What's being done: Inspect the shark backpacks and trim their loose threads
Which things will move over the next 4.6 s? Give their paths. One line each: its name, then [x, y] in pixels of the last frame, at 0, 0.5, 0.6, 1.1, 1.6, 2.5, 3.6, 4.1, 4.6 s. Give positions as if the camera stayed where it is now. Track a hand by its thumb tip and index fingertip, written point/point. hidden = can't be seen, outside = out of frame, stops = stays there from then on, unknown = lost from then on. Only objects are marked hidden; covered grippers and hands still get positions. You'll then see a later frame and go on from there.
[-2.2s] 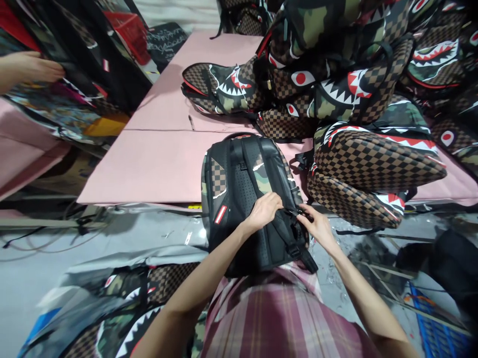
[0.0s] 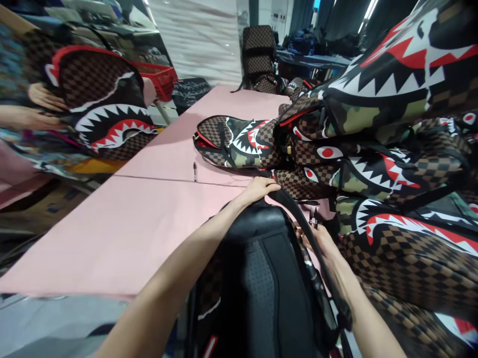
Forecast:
black-backed camo and checkered shark backpack: [263, 288] [266, 288] [264, 293] [268, 303] [266, 310] [253, 309] [239, 302] [236, 309] [240, 316]
small black thread snips: [314, 220] hidden hidden hidden hidden hidden [195, 230] [190, 231] [300, 274]
left hand: [278, 185]/[276, 191] [281, 187]/[272, 194] [277, 186]/[274, 187] [230, 329]/[213, 297] [180, 232]/[180, 217] [173, 216]/[180, 210] [189, 228]/[195, 232] [186, 230]/[191, 234] [216, 220]/[229, 205]
right hand: [304, 222]/[299, 227] [316, 232]/[304, 244] [315, 232]/[305, 244] [317, 242]/[305, 251] [318, 247]/[305, 252] [315, 250]/[307, 249] [200, 237]/[206, 236] [195, 238]/[197, 242] [296, 268]/[301, 246]

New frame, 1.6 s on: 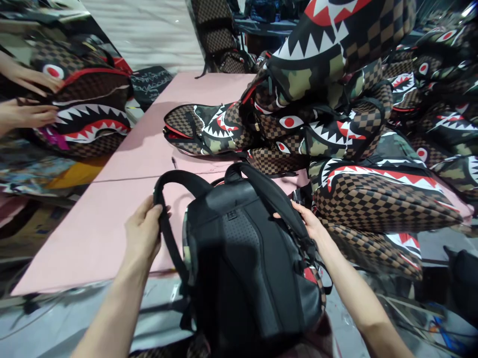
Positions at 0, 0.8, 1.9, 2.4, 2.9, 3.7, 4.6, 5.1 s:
black-backed camo and checkered shark backpack: [250, 254] [242, 257] [229, 254] [227, 257] [229, 259] [246, 250] [250, 262] [249, 270]
small black thread snips: hidden hidden [181, 208] [176, 209] [275, 224] [303, 216] [311, 229] [303, 222]
left hand: [165, 209]/[163, 199] [159, 201]/[165, 196] [177, 210]/[184, 212] [174, 211]/[180, 214] [195, 195]/[204, 181] [261, 164]/[256, 172] [278, 215]/[276, 221] [288, 230]/[284, 230]
right hand: [290, 204]/[279, 209] [289, 207]/[284, 209] [186, 213]/[193, 212] [181, 214]/[185, 217] [271, 221]/[274, 205] [295, 223]/[296, 229] [302, 234]/[301, 241] [291, 226]/[297, 232]

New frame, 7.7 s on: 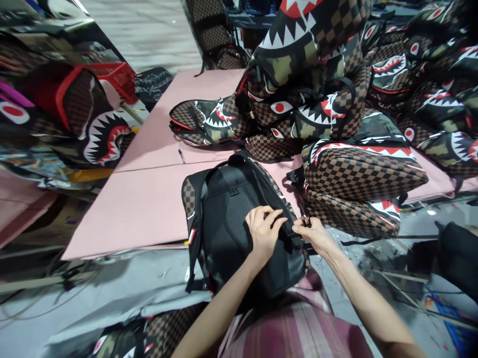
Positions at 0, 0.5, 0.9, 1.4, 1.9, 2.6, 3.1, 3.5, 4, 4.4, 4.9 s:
black-backed camo and checkered shark backpack: [245, 229] [246, 233] [245, 238] [248, 241] [251, 238] [252, 232] [255, 230] [254, 226] [253, 228] [247, 227] [247, 240]
small black thread snips: [305, 220] [319, 224] [267, 242] [243, 198] [256, 218] [252, 185] [257, 186] [252, 190] [246, 192] [252, 202] [262, 218]
left hand: [282, 217]/[280, 213] [298, 257]/[298, 269] [228, 196]/[227, 189] [234, 188]/[227, 198] [245, 196]/[242, 195] [244, 198]/[244, 202] [247, 197]/[250, 197] [239, 199]/[243, 202] [239, 198]/[242, 201] [232, 189]/[237, 200] [230, 225]/[232, 224]
right hand: [291, 229]/[295, 229] [305, 226]/[307, 225] [266, 242]/[259, 242] [242, 199]/[248, 199] [252, 212]/[259, 214] [254, 189]/[253, 183] [259, 187]/[259, 187] [251, 190]/[254, 192] [246, 191]/[250, 192] [248, 187]/[251, 189] [261, 213]/[263, 215]

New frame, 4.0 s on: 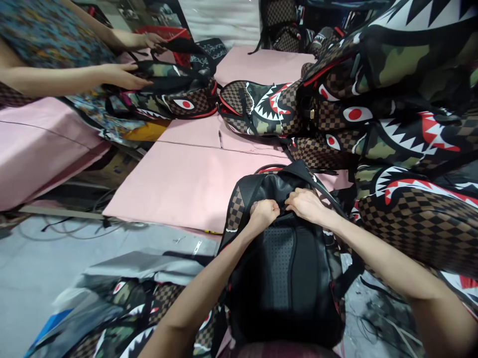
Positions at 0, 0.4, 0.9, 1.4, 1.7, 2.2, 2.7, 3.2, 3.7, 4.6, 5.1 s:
black-backed camo and checkered shark backpack: [285, 254] [283, 256] [282, 275] [286, 283] [284, 282] [278, 275] [284, 271] [282, 274] [286, 276] [291, 274] [284, 269]
small black thread snips: [286, 207] [293, 224] [304, 253] [320, 279] [301, 259] [292, 248] [298, 241] hidden hidden hidden hidden
left hand: [276, 211]/[277, 213] [277, 207]/[279, 221] [265, 247]/[265, 245] [263, 294]/[275, 286] [261, 295]/[274, 288] [260, 279]/[269, 279] [266, 265]/[273, 269] [270, 263]/[272, 268] [281, 243]/[284, 234] [282, 240]/[279, 241] [275, 238]/[275, 239]
right hand: [287, 207]/[289, 208] [290, 203]/[291, 205] [304, 247]/[305, 249] [320, 272]/[308, 270] [299, 265]/[301, 257] [290, 258]/[291, 250] [293, 250]/[294, 246] [290, 244]/[293, 245] [293, 239]/[297, 241] [300, 240]/[302, 244] [288, 239]/[289, 241]

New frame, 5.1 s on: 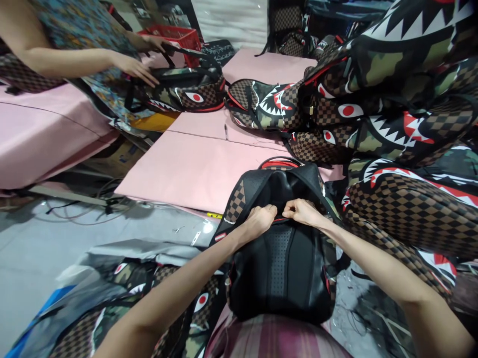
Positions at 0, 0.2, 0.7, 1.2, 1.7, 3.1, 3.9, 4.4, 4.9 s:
black-backed camo and checkered shark backpack: [280, 241] [280, 241] [282, 243] [280, 241] [277, 239] [274, 231] [273, 235] [271, 240] [276, 236]
small black thread snips: hidden hidden hidden [288, 212] [285, 212] [284, 210] [276, 207] [290, 197] [304, 230]
left hand: [274, 215]/[273, 217] [272, 215]/[272, 216] [274, 214]/[272, 216] [269, 212]/[275, 207] [267, 211]/[274, 206] [267, 219]/[273, 219] [265, 221]/[272, 217] [264, 224]/[273, 219] [268, 195]/[265, 197]
right hand: [285, 215]/[286, 217] [285, 213]/[287, 216] [286, 212]/[288, 217] [291, 215]/[290, 214] [288, 214]/[288, 213] [285, 211]/[286, 211] [274, 211]/[276, 215] [274, 206]/[281, 211] unknown

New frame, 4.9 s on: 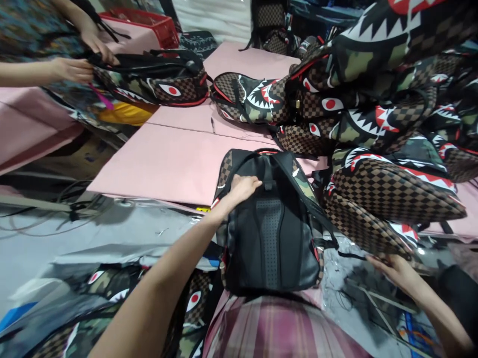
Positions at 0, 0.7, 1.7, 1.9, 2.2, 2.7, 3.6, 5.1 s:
black-backed camo and checkered shark backpack: [270, 221] [267, 219] [259, 220] [258, 221] [262, 220] [266, 226] [281, 230] [294, 248]
small black thread snips: [294, 209] [314, 251] [228, 223] [234, 221] [256, 229] [323, 267] [340, 288] [311, 263]
left hand: [261, 182]/[258, 185] [216, 200]/[221, 196] [228, 218]/[233, 221] [222, 223]/[224, 227] [223, 230]/[219, 224] [240, 261]/[241, 255] [300, 276]/[305, 269] outside

